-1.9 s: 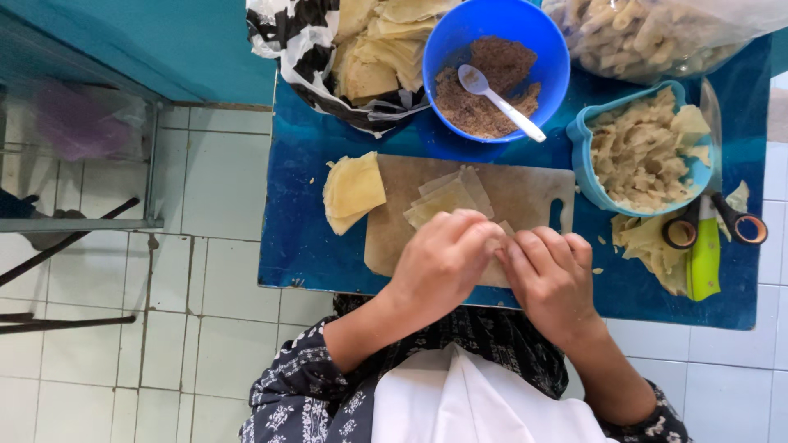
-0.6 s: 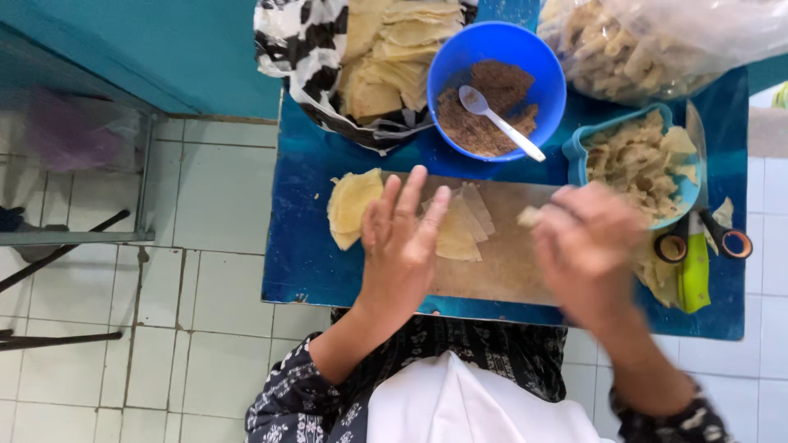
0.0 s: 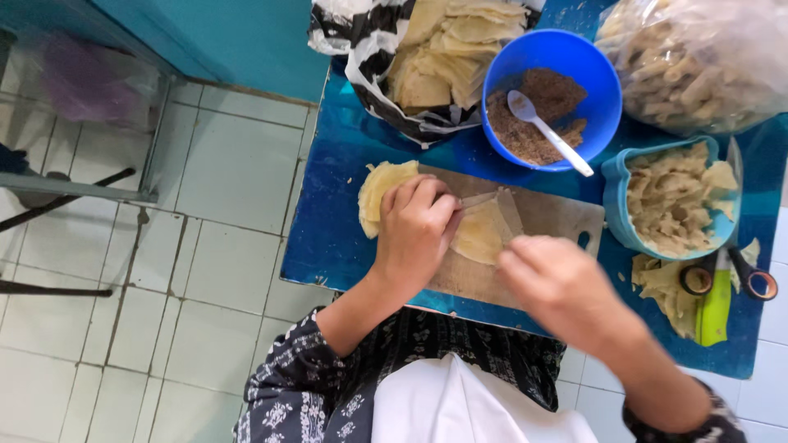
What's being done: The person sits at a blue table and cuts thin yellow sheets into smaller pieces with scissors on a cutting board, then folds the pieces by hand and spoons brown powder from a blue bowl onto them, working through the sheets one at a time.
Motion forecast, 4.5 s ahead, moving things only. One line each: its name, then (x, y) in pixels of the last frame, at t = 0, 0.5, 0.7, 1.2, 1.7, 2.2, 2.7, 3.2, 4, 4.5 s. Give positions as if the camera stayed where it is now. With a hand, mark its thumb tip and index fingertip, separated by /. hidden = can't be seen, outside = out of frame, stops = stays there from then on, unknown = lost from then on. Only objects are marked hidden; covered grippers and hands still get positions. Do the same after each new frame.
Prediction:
white plastic spoon: (548, 132) (548, 132) (548, 132) (553, 119) (536, 134) (571, 146) (588, 163) (587, 164) (552, 306) (586, 270)
thin yellow pastry wrapper: (478, 236) (529, 277) (538, 281) (546, 285) (538, 281) (544, 287) stops
left hand: (458, 214)/(456, 208) (470, 239)/(471, 224) (501, 278)/(494, 266) (506, 285)/(516, 275) (504, 284)/(516, 262) (505, 283)/(518, 262) (505, 282)/(517, 262) (504, 282)/(516, 262) (503, 280)/(506, 261) (511, 282)/(518, 260)
right hand: (512, 280)/(504, 261) (559, 322)/(548, 297) (564, 313)/(564, 297) (580, 135)/(591, 129) (564, 138)/(558, 133) (626, 153)/(609, 146) (647, 171)/(631, 165) (645, 170)/(629, 164) (595, 346)/(599, 342) (638, 327)/(652, 320)

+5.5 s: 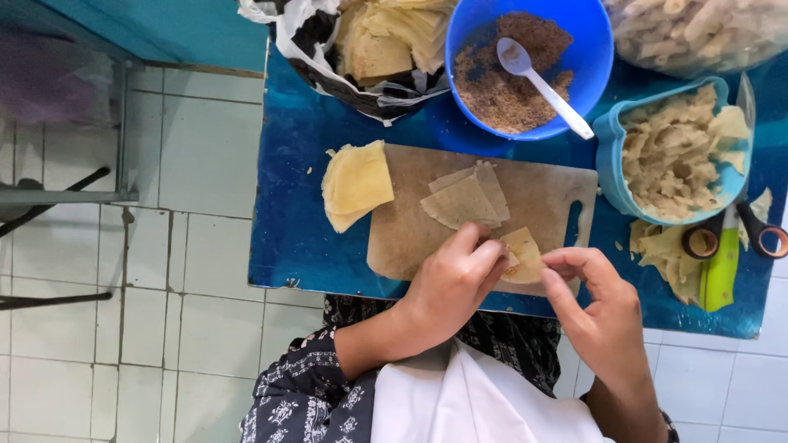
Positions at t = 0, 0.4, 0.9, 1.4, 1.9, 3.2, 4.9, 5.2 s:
thin yellow pastry wrapper: (521, 256) (520, 245) (519, 249) (523, 247) (521, 241) (534, 244) hidden (569, 204)
left hand: (503, 265)/(501, 250) (498, 269)/(513, 247) (484, 288)/(506, 261) (507, 262)/(504, 251) (494, 261)/(495, 252) (506, 267)/(529, 228) (443, 206)/(425, 146) (492, 256)/(491, 211)
right hand: (546, 276)/(551, 262) (521, 271)/(527, 258) (525, 279)/(530, 270) (520, 265)/(528, 261) (518, 269)/(524, 256) (531, 262)/(541, 237) unknown

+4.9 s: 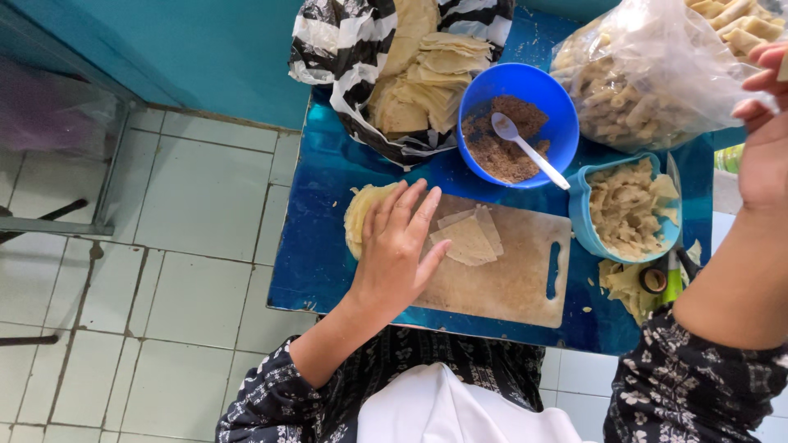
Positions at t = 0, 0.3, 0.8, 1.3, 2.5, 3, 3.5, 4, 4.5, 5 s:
thin yellow pastry wrapper: hidden (554, 244) (489, 304) (485, 313) (482, 315) (497, 319) (499, 327) (499, 315) hidden hidden
left hand: (447, 244)/(437, 192) (496, 283)/(495, 245) (493, 315)/(494, 301) (486, 324)/(485, 308) (481, 326)/(471, 299) (474, 322)/(477, 307) (476, 325)/(477, 313) (475, 319)/(475, 301) (437, 252)/(434, 235) (441, 221)/(435, 217)

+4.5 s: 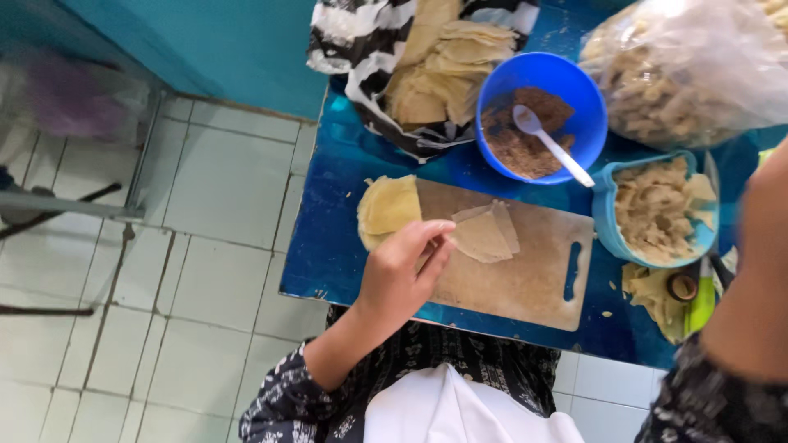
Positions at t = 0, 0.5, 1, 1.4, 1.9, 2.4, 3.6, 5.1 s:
thin yellow pastry wrapper: (481, 235) (480, 235) (516, 287) (514, 290) (515, 293) (529, 289) (511, 294) (517, 300)
left hand: (451, 246)/(449, 229) (457, 215)/(451, 211) (475, 257)/(476, 248) (496, 290)/(491, 278) (505, 292)/(495, 283) (504, 295)/(497, 293) (485, 301)/(491, 277) (494, 302)/(498, 285)
right hand: (707, 154)/(701, 151) (493, 284)/(461, 261) (559, 327)/(542, 301) (559, 306)/(531, 266) (552, 301)/(520, 260) (621, 289)/(628, 243) (611, 172)/(597, 159) (598, 188)/(604, 179)

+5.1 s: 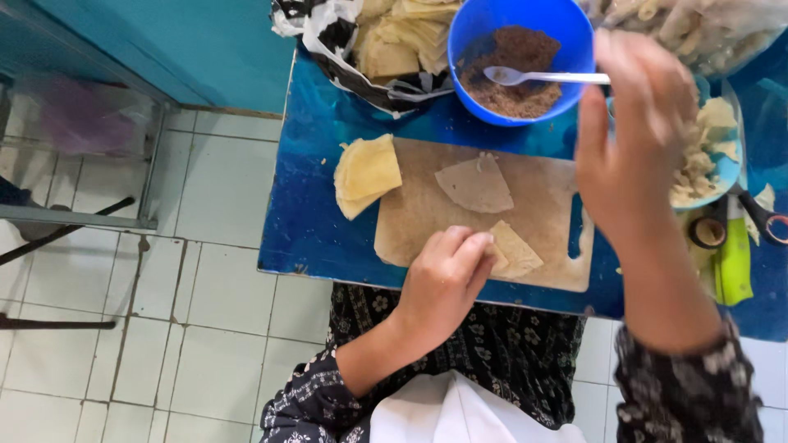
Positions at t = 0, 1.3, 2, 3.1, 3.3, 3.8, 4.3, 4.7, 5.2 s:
thin yellow pastry wrapper: (512, 252) (501, 245) (506, 241) (496, 244) (496, 247) (504, 242) (569, 151) outside hidden
left hand: (489, 259)/(491, 238) (485, 279)/(490, 257) (486, 258)/(490, 249) (479, 267)/(493, 247) (472, 271)/(486, 247) (469, 259)/(481, 223) (452, 180)/(437, 165) (465, 175)/(459, 163) (460, 175)/(453, 154)
right hand: (589, 106)/(594, 92) (520, 280)/(512, 256) (515, 259)/(517, 250) (503, 264)/(504, 249) (506, 265)/(510, 254) (519, 275)/(508, 237) (583, 161)/(595, 157) outside (518, 194)/(477, 150)

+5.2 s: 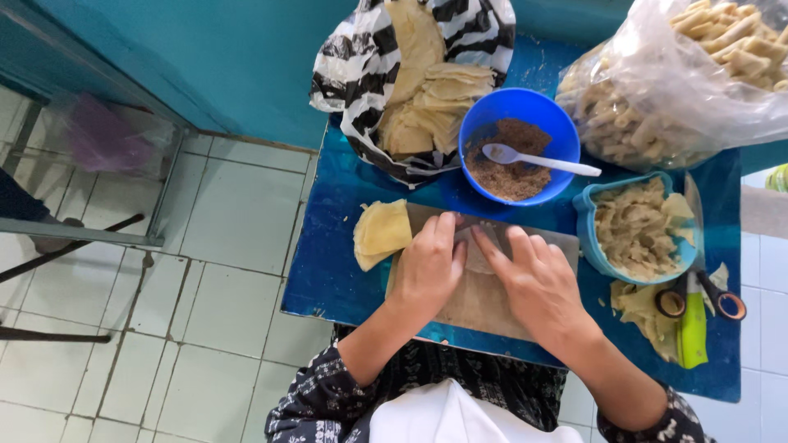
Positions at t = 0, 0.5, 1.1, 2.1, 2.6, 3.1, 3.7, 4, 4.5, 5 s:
white plastic spoon: (540, 161) (540, 161) (540, 161) (537, 161) (535, 159) (541, 180) (552, 204) (568, 207) (513, 301) (551, 258)
thin pale pastry wrapper: (480, 247) (481, 250) (477, 250) (486, 251) (519, 264) (491, 271) stops
left hand: (463, 242)/(458, 224) (465, 240)/(458, 224) (463, 242)/(458, 226) (470, 246)/(467, 240) (506, 256)/(507, 248) (468, 266)/(466, 260) (464, 264)/(462, 260) (464, 265)/(461, 260) (459, 274)/(457, 261) (472, 279)/(471, 257)
right hand: (513, 265)/(479, 226) (553, 263)/(535, 233) (522, 274)/(499, 237) (589, 164)/(594, 156) (545, 167)/(546, 162) (594, 184)/(577, 179) (603, 211)/(589, 204) (637, 226)/(619, 221) (555, 333)/(552, 324) (592, 299)/(599, 290)

